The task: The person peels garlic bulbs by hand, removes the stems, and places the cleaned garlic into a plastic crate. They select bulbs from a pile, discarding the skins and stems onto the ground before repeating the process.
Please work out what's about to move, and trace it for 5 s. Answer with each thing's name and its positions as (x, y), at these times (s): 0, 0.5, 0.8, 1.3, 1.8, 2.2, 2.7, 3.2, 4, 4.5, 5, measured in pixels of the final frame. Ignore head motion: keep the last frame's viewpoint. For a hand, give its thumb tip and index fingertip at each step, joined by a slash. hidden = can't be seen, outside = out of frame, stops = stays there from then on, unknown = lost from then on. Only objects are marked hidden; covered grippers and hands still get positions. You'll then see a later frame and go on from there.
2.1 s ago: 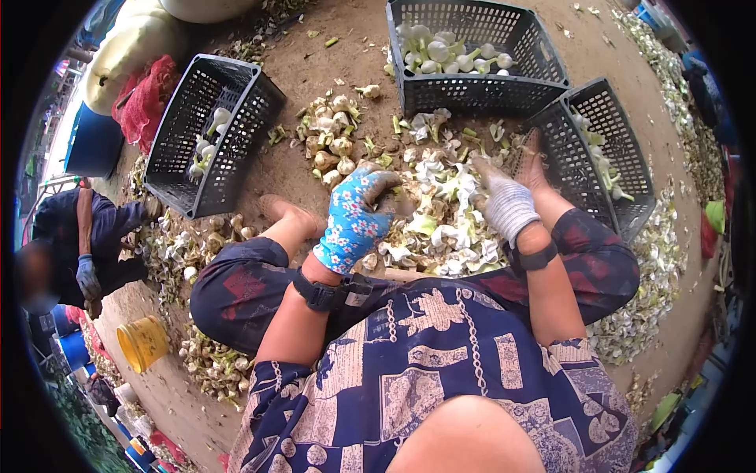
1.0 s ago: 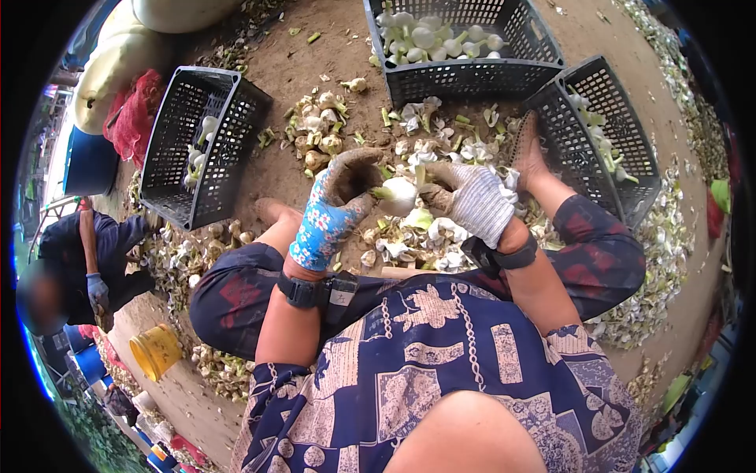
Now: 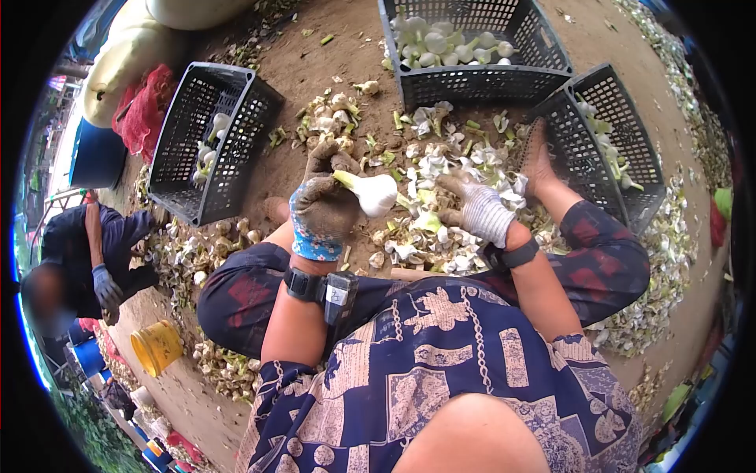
garlic bulb: (374, 194) (568, 139) hidden hidden hidden hidden hidden hidden hidden hidden hidden
garlic bulb: hidden hidden (360, 195) (410, 173) (430, 186) (409, 199) (422, 187) (392, 194) (401, 199) (397, 199) (371, 215)
left hand: (323, 185)/(327, 145) (347, 162)/(335, 141) (363, 204)/(345, 186) (421, 170)/(410, 172) (437, 209)/(427, 152) (412, 226)/(404, 166) (412, 191)/(413, 161) (355, 161)/(409, 163) (393, 185)/(396, 172) (395, 187)/(385, 172) (347, 185)/(367, 187)
right hand: (443, 218)/(436, 177) (557, 157)/(570, 128) (512, 175)/(508, 168) (431, 201)/(424, 160) (453, 189)/(447, 171) (427, 203)/(425, 184) (455, 193)/(442, 191) (494, 213)/(498, 196) (429, 186)/(433, 184) (413, 201)/(420, 195) (452, 220)/(446, 209)

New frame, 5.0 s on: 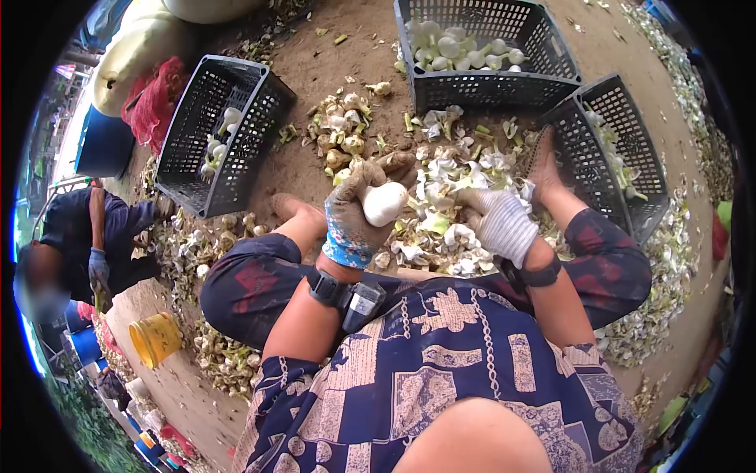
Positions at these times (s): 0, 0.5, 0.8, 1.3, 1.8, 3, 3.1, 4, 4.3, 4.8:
garlic bulb: (384, 203) (394, 214) (396, 220) (385, 216) (379, 205) (419, 176) (459, 96) hidden hidden hidden
garlic bulb: hidden hidden hidden hidden hidden hidden hidden (433, 156) (443, 182) (434, 181)
left hand: (362, 173)/(381, 176) (385, 176)/(406, 165) (407, 193)/(413, 191) (357, 163)/(400, 160) (356, 154)/(390, 159) (374, 152)/(411, 157) (369, 139)/(381, 139) (440, 170)/(433, 139) (444, 202)/(441, 157) (419, 170)/(425, 148)
right hand: (462, 215)/(456, 204) (420, 201)/(415, 213) (418, 216)/(416, 226) (431, 207)/(422, 179) (440, 257)/(415, 225) (427, 193)/(415, 156) (461, 108)/(460, 75) (448, 143)/(448, 154) (466, 177)/(458, 172) (469, 177)/(446, 170)

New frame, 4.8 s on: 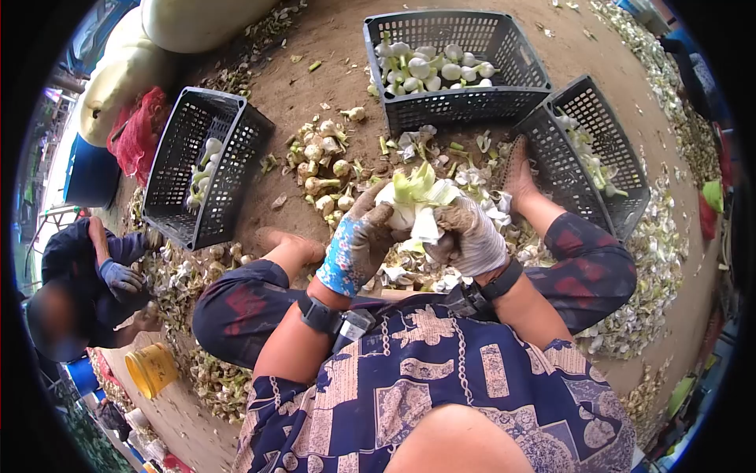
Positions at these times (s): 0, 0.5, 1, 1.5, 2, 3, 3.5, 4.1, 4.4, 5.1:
garlic bulb: (404, 213) (395, 238) (388, 236) (375, 229) (379, 226) (359, 220) (407, 39) hidden hidden hidden
garlic bulb: hidden hidden hidden hidden hidden hidden (339, 194) (382, 196) (423, 198) hidden
left hand: (388, 204)/(395, 180) (356, 199)/(412, 200) (390, 209)/(390, 194) (369, 208)/(361, 202) (367, 209)/(363, 209) (340, 203)/(348, 199) (350, 202)/(345, 207) (383, 190)/(381, 186) (430, 215)/(418, 187) (464, 249)/(465, 213)
right hand: (436, 207)/(414, 202) (472, 215)/(451, 199) (398, 234)/(405, 225) (388, 231)/(391, 218) (397, 227)/(394, 194) (399, 227)/(391, 173) (463, 77)/(463, 40) (414, 205)/(404, 179) (430, 213)/(427, 172) (450, 213)/(456, 217)

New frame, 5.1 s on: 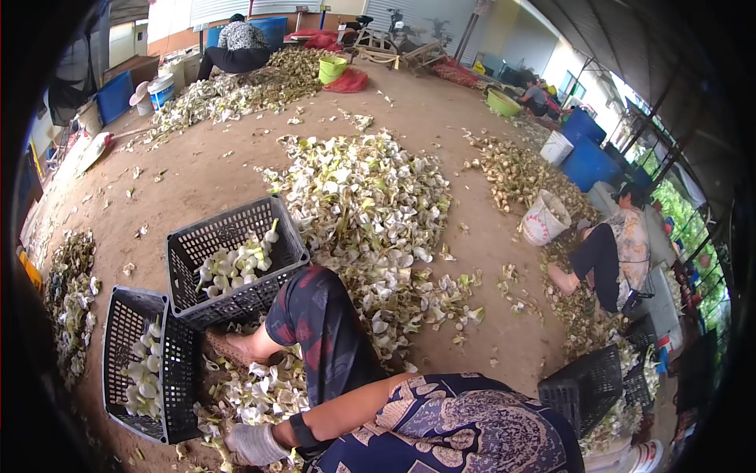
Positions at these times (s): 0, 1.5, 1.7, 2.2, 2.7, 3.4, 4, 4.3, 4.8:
garlic bulb: hidden (285, 457) (291, 454) (279, 450) outside (160, 333) (135, 373) stops
left hand: (253, 468)/(220, 471) outside outside outside outside outside outside outside outside
right hand: (236, 458)/(241, 451) (259, 424)/(236, 407) outside/(240, 471) outside (282, 457)/(278, 456) (149, 435)/(122, 426) (239, 454)/(230, 456) (230, 463)/(218, 462) outside

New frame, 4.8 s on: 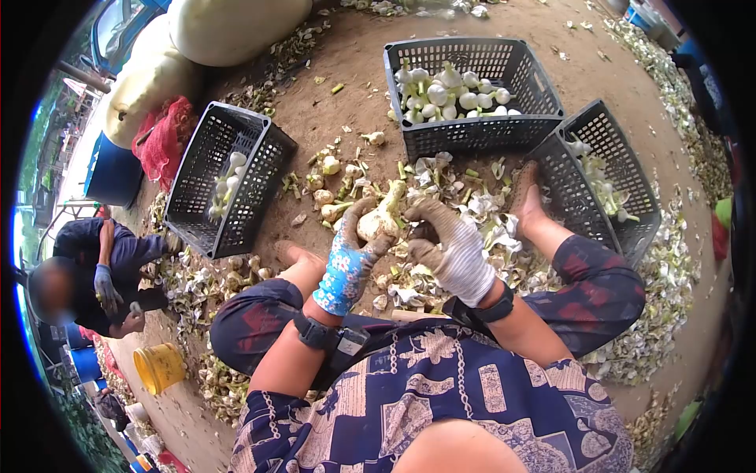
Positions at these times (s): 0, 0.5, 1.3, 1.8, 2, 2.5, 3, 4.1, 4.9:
garlic bulb: (377, 225) (416, 249) (408, 257) (409, 228) (404, 231) (397, 239) (515, 95) (506, 86) (506, 86)
garlic bulb: hidden hidden hidden hidden hidden (319, 217) (320, 206) (395, 217) (387, 251)
left hand: (392, 235)/(378, 202) (422, 276)/(415, 222) (395, 237)/(400, 242) (398, 250)/(400, 235) (393, 259)/(403, 242) (350, 234)/(359, 228) (345, 211)/(335, 204) (407, 220)/(392, 192) (363, 228)/(400, 228)
right hand: (411, 238)/(411, 208) (431, 245)/(425, 250) (421, 260)/(422, 263) (415, 246)/(426, 237) (407, 246)/(414, 242) (463, 273)/(474, 253) (473, 126)/(463, 86) (401, 243)/(409, 195) (425, 247)/(412, 248)

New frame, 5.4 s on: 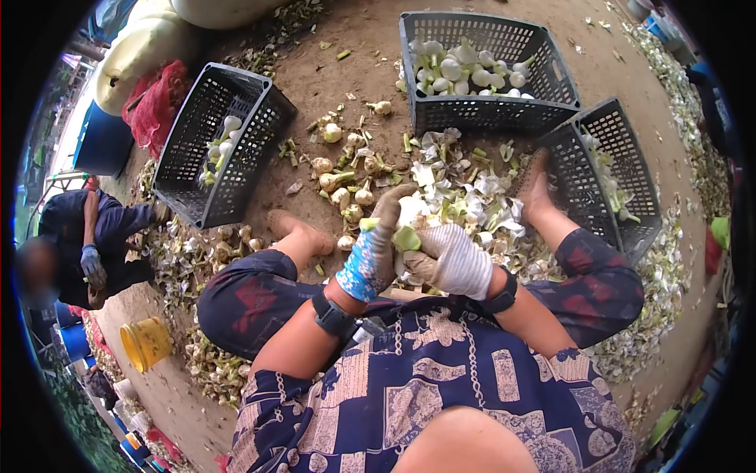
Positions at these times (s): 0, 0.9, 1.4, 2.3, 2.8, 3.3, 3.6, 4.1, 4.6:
garlic bulb: (410, 216) (394, 233) (406, 243) (421, 220) (586, 126) hidden hidden hidden hidden
garlic bulb: (382, 108) (382, 108) (382, 108) (382, 108) (382, 108) (377, 120) (397, 170) (409, 237) (403, 215)
left hand: (395, 206)/(413, 186) (382, 206)/(397, 192) (406, 233)/(417, 199) (410, 202)/(415, 176) (377, 109)/(366, 96) (382, 115)/(380, 111) (412, 176)/(396, 141) (417, 258)/(413, 217) (387, 204)/(393, 196)
right hand: (411, 252)/(409, 247) (452, 217)/(446, 197) (442, 237)/(434, 214) (437, 234)/(431, 182) (588, 183)/(586, 157) (470, 194)/(465, 185) (441, 168)/(433, 175) (430, 229)/(422, 233) (425, 214)/(425, 225)

